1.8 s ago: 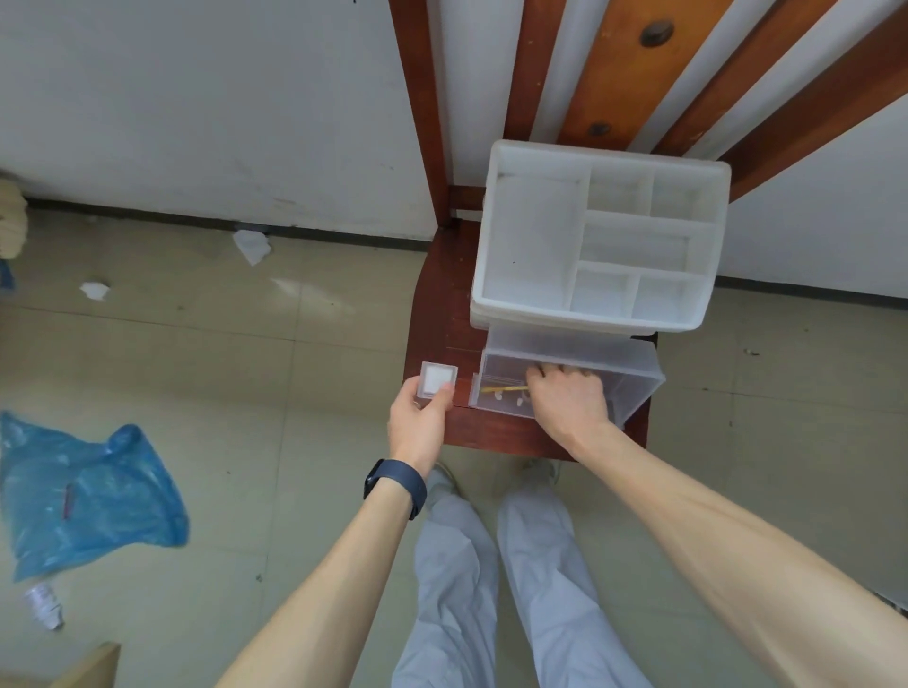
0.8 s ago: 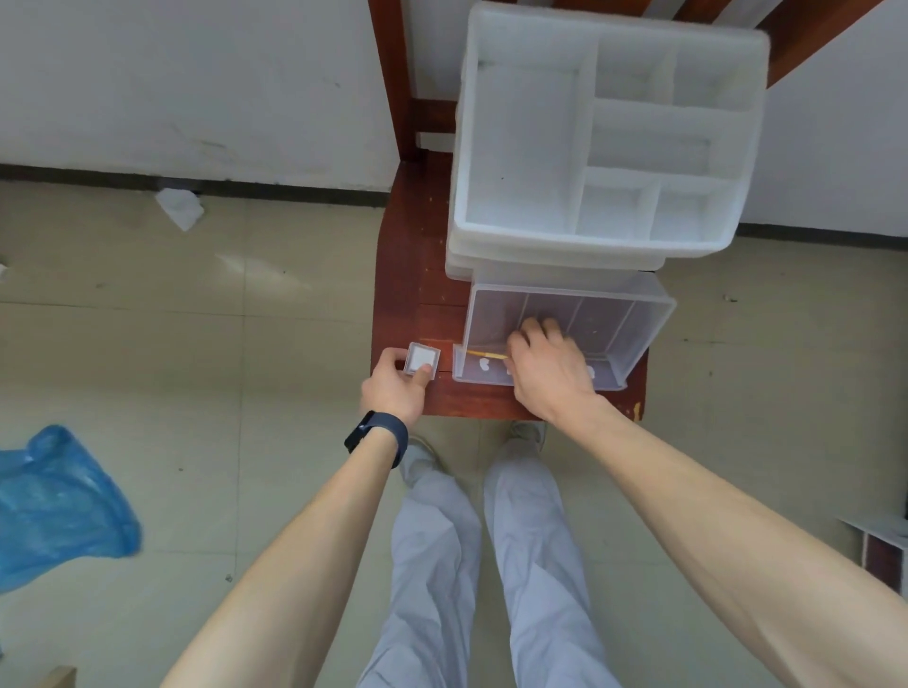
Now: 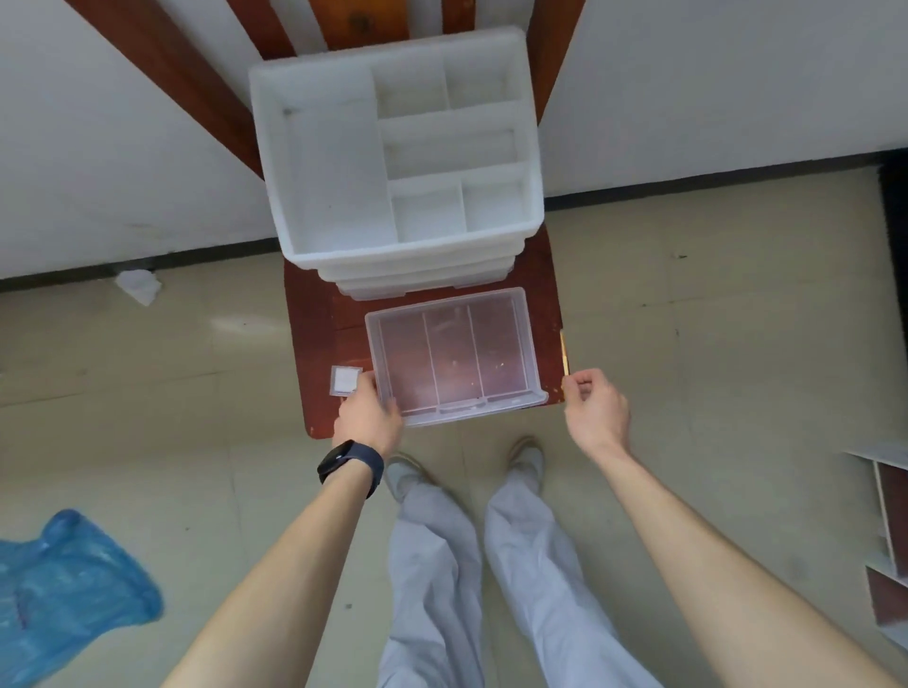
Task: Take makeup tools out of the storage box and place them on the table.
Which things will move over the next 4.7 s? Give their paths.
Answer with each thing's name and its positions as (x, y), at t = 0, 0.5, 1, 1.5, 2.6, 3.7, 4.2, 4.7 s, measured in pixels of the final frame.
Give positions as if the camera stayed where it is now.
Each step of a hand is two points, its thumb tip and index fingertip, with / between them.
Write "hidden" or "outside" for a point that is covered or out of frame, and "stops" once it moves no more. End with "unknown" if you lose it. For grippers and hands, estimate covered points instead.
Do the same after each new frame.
small square clear compact with white powder: (346, 380) (346, 380) (346, 380) (346, 380) (346, 380) (346, 380) (371, 430) outside
thin yellow makeup brush: (565, 363) (554, 355) hidden hidden hidden (551, 355) (514, 405) outside
clear plastic drawer: (455, 356) (451, 356) (480, 394) (448, 356) (445, 291) hidden hidden hidden
left hand: (394, 399)/(378, 382) (387, 401)/(382, 392) (397, 442)/(400, 425) (340, 303)/(328, 219) (316, 328)/(339, 226) (371, 399)/(319, 370) (379, 437)/(350, 430) outside
right hand: (570, 381)/(568, 386) (555, 372)/(561, 376) (515, 450)/(570, 425) (496, 396)/(528, 358) (486, 262)/(486, 266) (552, 385)/(574, 377) (539, 433)/(535, 420) outside

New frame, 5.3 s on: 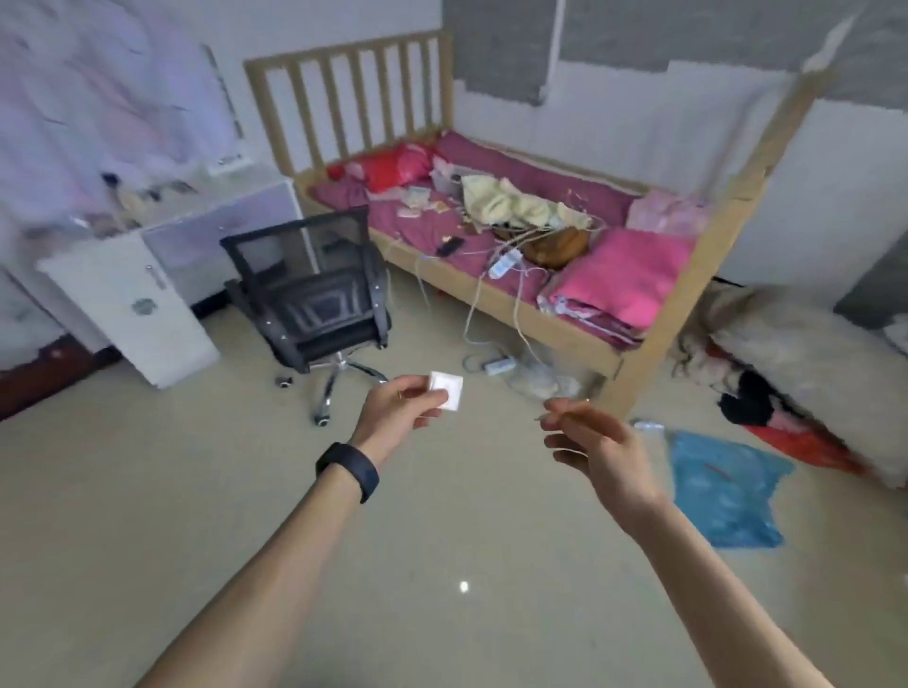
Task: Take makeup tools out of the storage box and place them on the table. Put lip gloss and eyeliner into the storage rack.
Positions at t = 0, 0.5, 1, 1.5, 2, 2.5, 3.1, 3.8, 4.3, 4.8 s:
small square clear compact with white powder: (445, 390) (65, 278) outside outside (42, 173) (78, 197) (96, 208) stops
thin yellow makeup brush: (563, 410) (187, 252) (81, 170) (75, 154) (105, 167) (122, 167) (139, 162) (189, 175) (180, 179) (177, 183)
left hand: (445, 399)/(441, 391) (70, 286)/(67, 282) outside outside (38, 172)/(37, 175) (70, 187)/(75, 191) (84, 197)/(92, 203) (141, 162)/(143, 162) (172, 195)/(169, 195) (174, 198)/(168, 195)
right hand: (558, 424)/(546, 417) (188, 254)/(179, 273) (83, 171)/(75, 182) (77, 155)/(71, 164) (109, 164)/(103, 169) (122, 168)/(117, 171) (139, 162)/(134, 165) (182, 170)/(189, 176) (181, 182)/(185, 184) (180, 185)/(180, 183)

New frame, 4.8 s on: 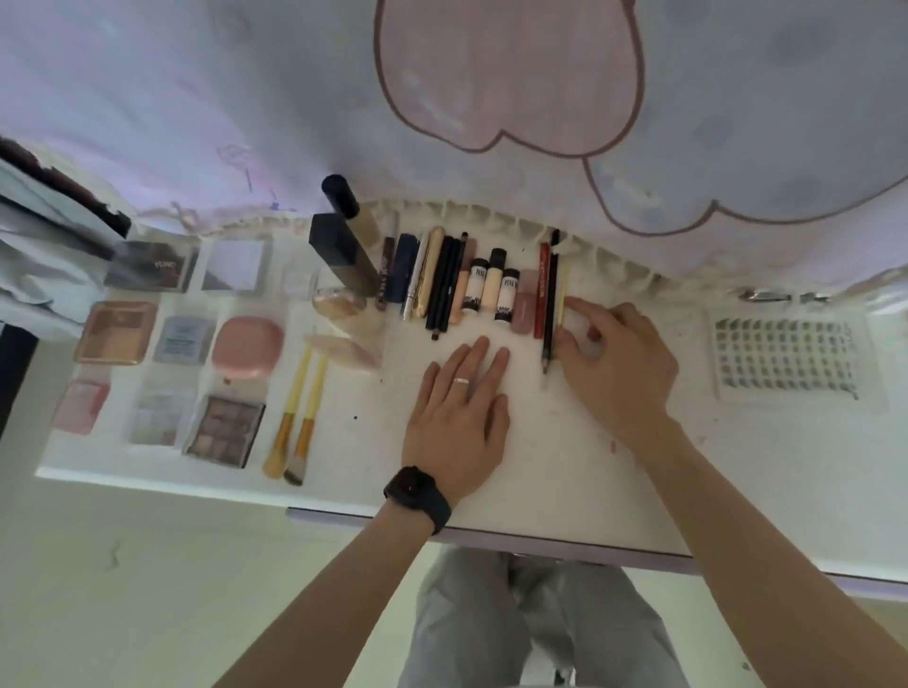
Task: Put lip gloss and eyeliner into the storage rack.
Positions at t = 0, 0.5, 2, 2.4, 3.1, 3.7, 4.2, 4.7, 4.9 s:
clear false eyelash case: (787, 356) (787, 356) (766, 427) (786, 446) (776, 457) (730, 473) stops
left hand: (499, 398)/(498, 351) (494, 405)/(497, 366) (774, 522)/(758, 426) (787, 532)/(751, 438) (768, 531)/(776, 487) (801, 547)/(781, 461) (807, 540)/(775, 452) (801, 512)/(775, 450) (806, 516)/(771, 440)
right hand: (561, 329)/(571, 299) (596, 420)/(603, 386) (838, 488)/(880, 454) (861, 512)/outside (844, 490)/(861, 446) (773, 511)/(816, 444) (779, 497)/(806, 435) (785, 503)/(807, 448) (784, 504)/(809, 450)

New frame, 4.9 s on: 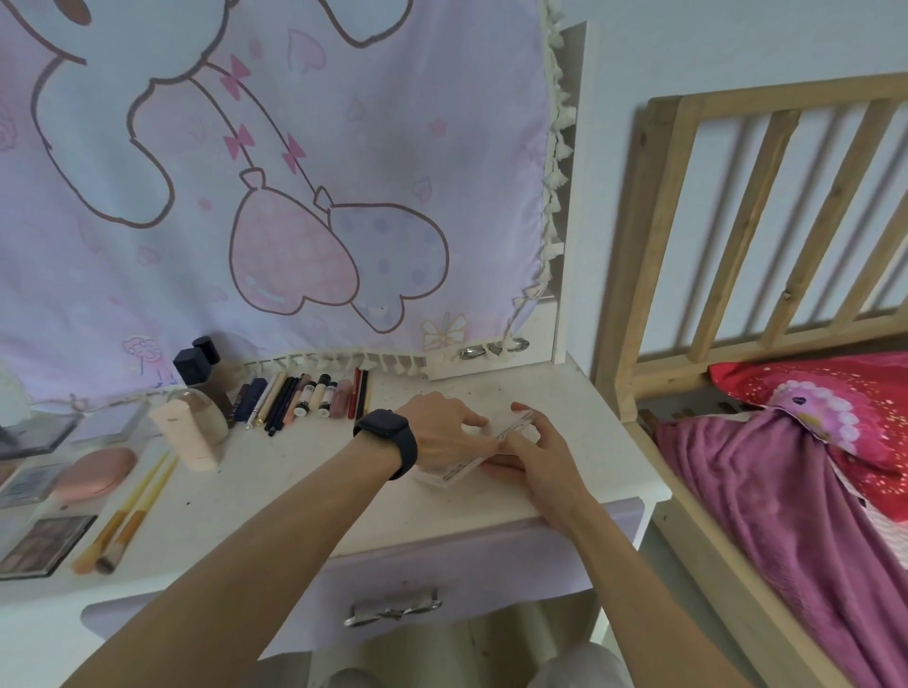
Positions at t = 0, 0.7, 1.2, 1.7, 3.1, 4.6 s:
clear false eyelash case: (481, 448) (475, 444) (506, 438) (537, 419) (538, 410) (538, 410)
left hand: (504, 434)/(491, 414) (425, 374)/(419, 377) (422, 353)/(425, 354) (488, 345)/(489, 341) (461, 454)/(460, 426) (299, 479)/(294, 450)
right hand: (501, 442)/(505, 406) (505, 453)/(517, 407) (524, 454)/(560, 411) (573, 445)/(600, 421) (574, 451)/(577, 427) (379, 425)/(399, 420)

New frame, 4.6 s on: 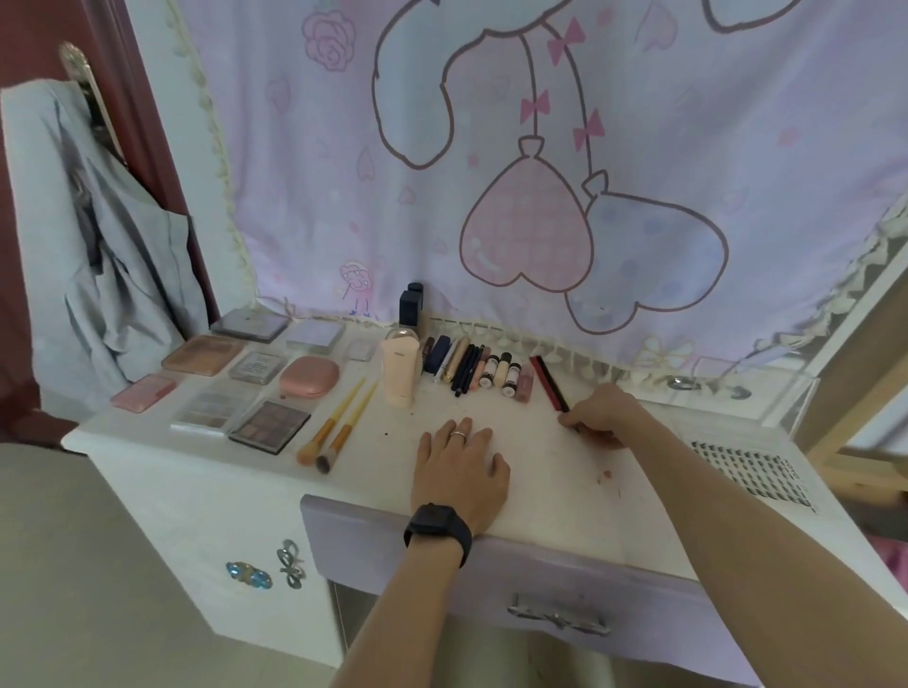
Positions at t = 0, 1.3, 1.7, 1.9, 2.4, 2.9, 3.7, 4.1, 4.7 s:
thin yellow makeup brush: hidden (368, 399) (371, 397) (363, 429) stops
long black eyeliner pencil: (553, 387) (566, 384) (563, 395) (542, 406) (588, 478) (623, 448) (535, 369) (639, 426) (670, 509)
left hand: (496, 451)/(487, 420) (368, 428)/(363, 428) (369, 415)/(360, 414) (430, 427)/(421, 431) (597, 454)/(600, 467) (635, 478)/(641, 492) (544, 372)/(557, 386) (637, 446)/(632, 439) (643, 480)/(644, 471)
right hand: (562, 424)/(582, 426) (573, 412)/(579, 406) (583, 428)/(577, 408) (568, 449)/(567, 438) (616, 516)/(597, 521) (625, 509)/(606, 536) (641, 548)/(667, 614) (705, 529)/(685, 515) (687, 541)/(696, 575)

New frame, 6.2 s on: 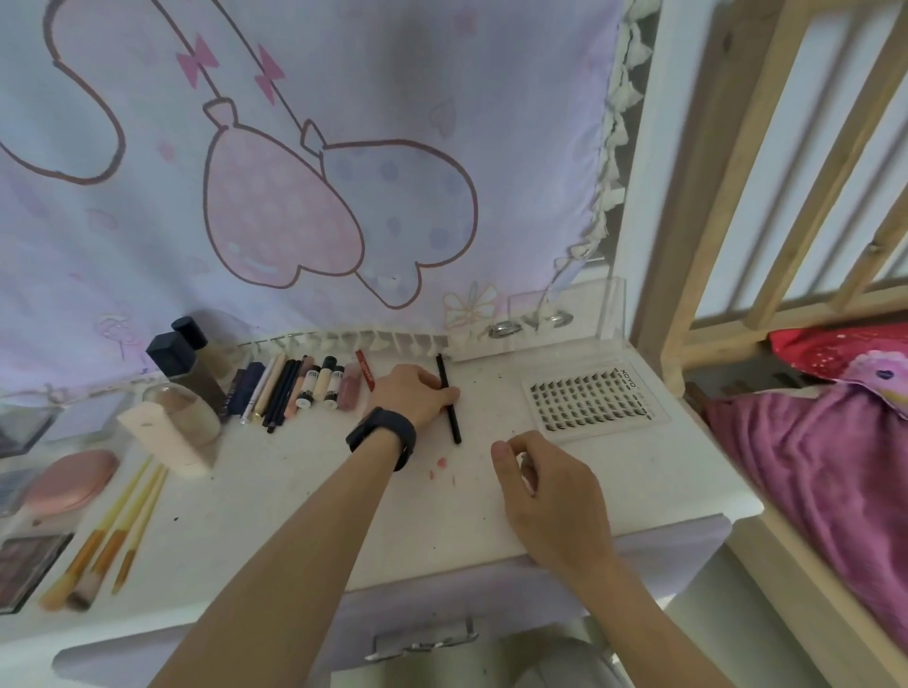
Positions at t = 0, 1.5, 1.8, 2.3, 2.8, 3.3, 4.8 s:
red lip pencil: (366, 372) (366, 372) (366, 372) (366, 372) (366, 372) hidden (351, 443)
left hand: (459, 385)/(445, 386) (440, 398)/(424, 405) (444, 399)/(428, 400) (448, 399)/(436, 402) (448, 395)/(441, 401) (373, 368)/(365, 381) (364, 478)/(373, 470)
right hand: (501, 447)/(504, 467) (479, 489)/(491, 448) (478, 491)/(490, 453) (481, 492)/(491, 457) (487, 493)/(484, 472) (481, 493)/(479, 474) (423, 495)/(425, 510)

